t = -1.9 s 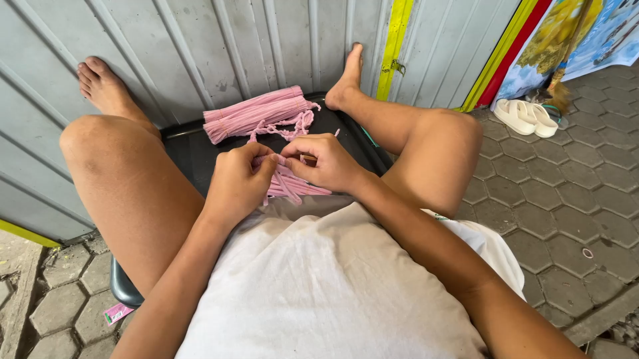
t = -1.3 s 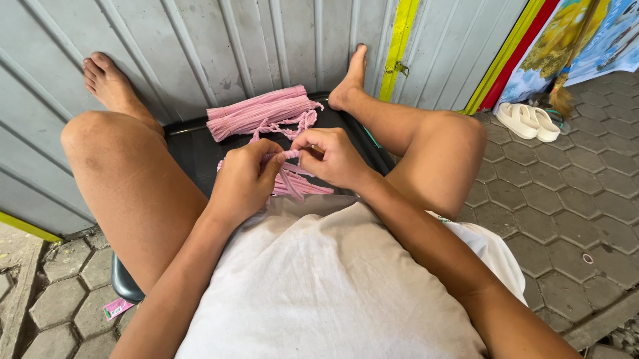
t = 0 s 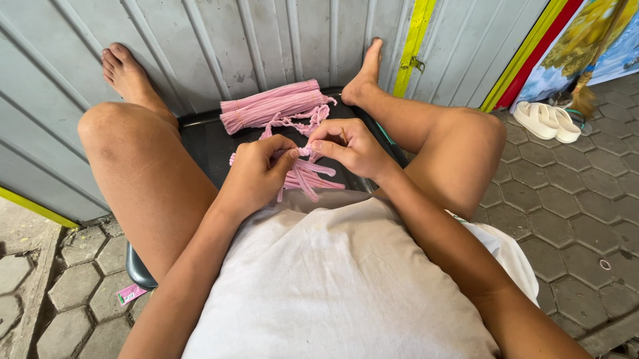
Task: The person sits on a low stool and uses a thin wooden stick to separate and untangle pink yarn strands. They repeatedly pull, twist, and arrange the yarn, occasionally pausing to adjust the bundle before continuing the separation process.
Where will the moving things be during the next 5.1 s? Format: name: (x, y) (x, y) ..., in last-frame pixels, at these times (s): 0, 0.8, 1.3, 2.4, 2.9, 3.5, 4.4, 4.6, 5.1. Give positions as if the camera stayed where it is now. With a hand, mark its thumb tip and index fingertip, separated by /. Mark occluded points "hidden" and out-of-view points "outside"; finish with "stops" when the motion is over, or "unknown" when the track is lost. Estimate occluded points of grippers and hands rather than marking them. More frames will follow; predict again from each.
pink pipe-cleaner petal with two twisted tails: (302, 165) (296, 165) (288, 150) (301, 149) (291, 124) (294, 121) (237, 83) (265, 103) (284, 111)
thin wooden stick: hidden hidden (356, 138) (348, 137) (311, 156) hidden hidden hidden hidden
left hand: (292, 152)/(298, 156) (283, 159)/(283, 160) (277, 146)/(271, 148) (296, 161)/(298, 157) (288, 127)/(284, 130) (299, 130)/(295, 142) (236, 86)/(234, 89) (272, 109)/(270, 121) (292, 121)/(290, 131)
right hand: (311, 143)/(306, 150) (322, 137)/(325, 140) (321, 138)/(333, 140) (323, 116)/(313, 119) (301, 135)/(296, 141) (299, 143)/(299, 132) (299, 158)/(296, 156) (344, 108)/(343, 107) (360, 104)/(362, 107)

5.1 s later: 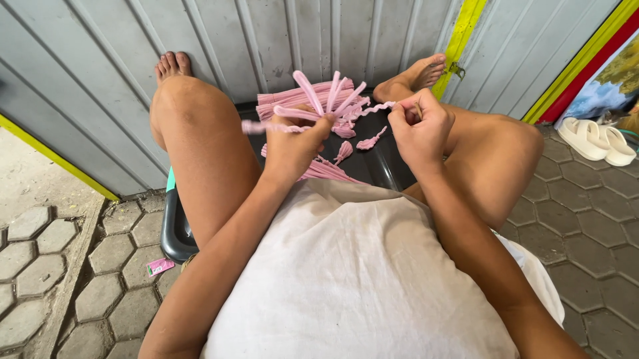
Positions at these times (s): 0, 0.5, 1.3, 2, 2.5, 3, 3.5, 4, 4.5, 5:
pink pipe-cleaner petal with two twisted tails: (326, 108) (354, 127) (317, 104) (370, 105) (355, 110) (357, 125) (348, 122) (347, 141) (350, 158) (350, 151)
thin wooden stick: hidden hidden (374, 145) (387, 146) (379, 152) (382, 154) (389, 149) (395, 144) stops
left hand: (334, 118)/(330, 128) (353, 140)/(350, 145) (320, 108)/(319, 125) (372, 151)/(377, 131) (350, 127)/(367, 102) (350, 131)/(367, 114) (353, 139)/(356, 124) (362, 173)/(377, 160) (367, 197)/(391, 181) (374, 200)/(398, 186)
right hand: (400, 106)/(402, 110) (413, 100)/(417, 108) (345, 137)/(340, 116) (384, 101)/(375, 118) (369, 114)/(362, 133) (341, 146)/(351, 159) (355, 122)/(359, 128) (359, 125)/(362, 126) (351, 144)/(355, 143) (346, 151)/(349, 146)

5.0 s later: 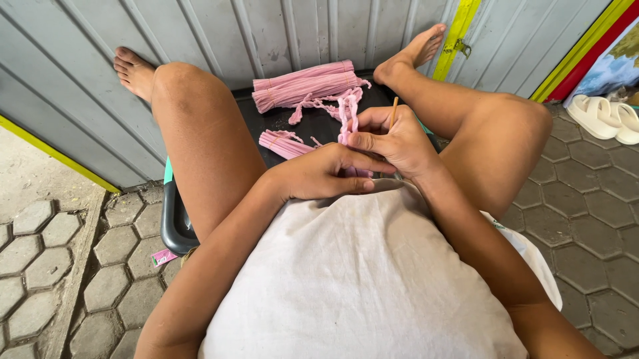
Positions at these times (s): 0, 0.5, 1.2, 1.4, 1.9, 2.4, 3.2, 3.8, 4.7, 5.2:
pink pipe-cleaner petal with two twisted tails: (348, 135) (324, 105) (347, 116) (347, 110) (339, 95) (346, 98) (353, 111) stops
thin wooden stick: (391, 125) (404, 126) (392, 138) (391, 136) (390, 135) (391, 133) (392, 129) (388, 129) stops
left hand: (374, 186)/(399, 171) (347, 123)/(367, 97) (313, 94)/(365, 69) (317, 93)/(360, 64) (333, 102)/(342, 62) (348, 114)/(347, 74) (347, 127)/(330, 62) (341, 124)/(325, 61) (341, 122)/(334, 71) (350, 127)/(337, 76)
right hand: (344, 135)/(347, 130) (388, 93)/(370, 95) (375, 124)/(371, 121) (375, 114)/(367, 113) (361, 118)/(358, 118) (360, 111)/(359, 115) (347, 134)/(350, 130) (356, 125)/(372, 145) (351, 120)/(364, 137) (349, 126)/(357, 126)

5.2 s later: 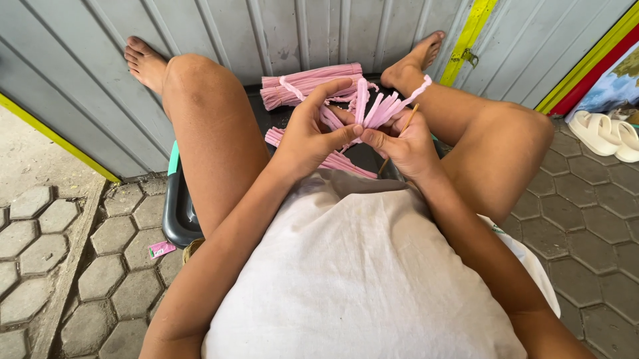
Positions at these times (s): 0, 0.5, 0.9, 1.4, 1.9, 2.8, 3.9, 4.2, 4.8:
pink pipe-cleaner petal with two twisted tails: (364, 113) (355, 115) (355, 113) (356, 118) (355, 116) (352, 116) (357, 111) (361, 107) (349, 121)
left hand: (362, 131)/(352, 81) (350, 120)/(342, 77) (352, 115)/(340, 75) (354, 117)/(341, 77) (353, 113)/(338, 79) (344, 123)/(337, 92) (348, 117)/(329, 82) (358, 115)/(331, 75) (335, 95)/(371, 99)
right hand: (360, 130)/(367, 131) (352, 133)/(357, 132) (358, 123)/(359, 130) (358, 132)/(360, 136) (345, 132)/(350, 124) (350, 127)/(351, 129) (354, 121)/(365, 148) (359, 118)/(367, 137) (344, 140)/(357, 155)

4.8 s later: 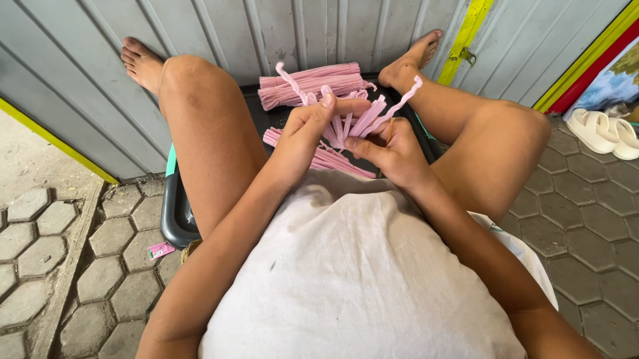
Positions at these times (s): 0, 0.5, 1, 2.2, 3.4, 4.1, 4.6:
pink pipe-cleaner petal with two twisted tails: (347, 122) (349, 119) (352, 138) (360, 139) (364, 120) (342, 118) (331, 127)
thin wooden stick: (388, 140) (406, 140) (403, 143) (402, 138) (405, 143) (386, 142) hidden
left hand: (333, 96)/(369, 99) (358, 127)/(362, 108) (373, 180)/(387, 165) (366, 197)/(401, 189) (346, 99)/(386, 75) (357, 118)/(366, 87) (338, 116)/(345, 105)
right hand: (342, 140)/(355, 155) (366, 113)/(367, 115) (360, 124)/(367, 129) (358, 139)/(362, 145) (381, 131)/(383, 144) (363, 130)/(361, 140) (342, 134)/(348, 144)

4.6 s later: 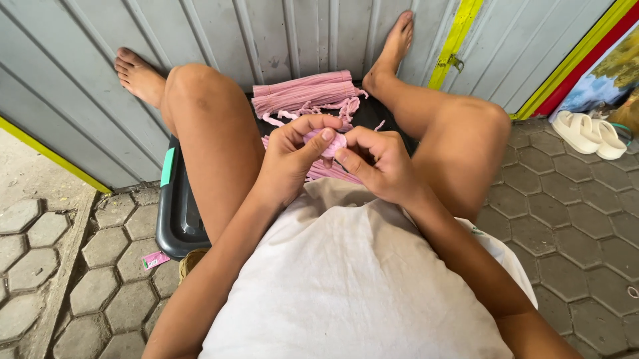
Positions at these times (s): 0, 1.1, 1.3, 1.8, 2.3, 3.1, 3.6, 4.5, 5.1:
pink pipe-cleaner petal with two twisted tails: (326, 142) (300, 114) (306, 112) (323, 116) (329, 126) (322, 121) (326, 124) (326, 117) (320, 135)
left hand: (334, 131)/(340, 121) (295, 94)/(326, 87) (283, 84)/(327, 80) (300, 88)/(349, 85) (279, 83)/(344, 87) (274, 83)/(338, 72) (281, 86)/(340, 75) (276, 82)/(334, 73) (281, 92)/(360, 99)
right hand: (338, 149)/(344, 158) (326, 120)/(326, 148) (332, 121)/(326, 139) (342, 123)/(353, 140) (342, 131)/(352, 151) (339, 132)/(327, 131) (333, 135)/(327, 131) (343, 130)/(340, 133) (361, 127)/(343, 142)

